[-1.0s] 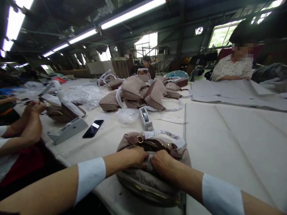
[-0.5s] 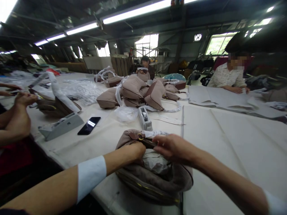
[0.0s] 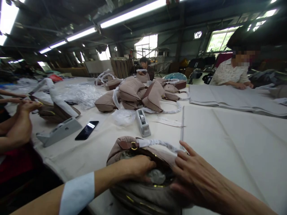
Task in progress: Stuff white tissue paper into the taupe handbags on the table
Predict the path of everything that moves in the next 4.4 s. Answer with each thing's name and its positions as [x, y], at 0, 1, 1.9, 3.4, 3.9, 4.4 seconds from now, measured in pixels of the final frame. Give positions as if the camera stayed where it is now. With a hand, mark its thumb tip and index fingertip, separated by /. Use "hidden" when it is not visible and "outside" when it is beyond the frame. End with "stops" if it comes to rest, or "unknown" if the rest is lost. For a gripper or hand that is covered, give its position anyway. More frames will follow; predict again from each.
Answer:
taupe handbag with gold zipper and wrapped handle: [148, 176] [145, 171] [142, 175] [134, 156] stops
white tissue paper sheet: [235, 155] [235, 155] [235, 155] outside [286, 196] [274, 187]
left hand: [152, 179]/[156, 169] [139, 137]/[145, 129] [116, 123]/[114, 113] unknown
right hand: [168, 188]/[173, 180] [149, 148]/[144, 146] [143, 172]/[137, 165] outside [232, 200]/[234, 200] [227, 193]/[227, 194]

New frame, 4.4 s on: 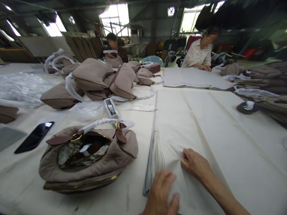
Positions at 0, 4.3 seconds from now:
right hand: [185, 159]/[185, 159] [176, 166]/[172, 165]

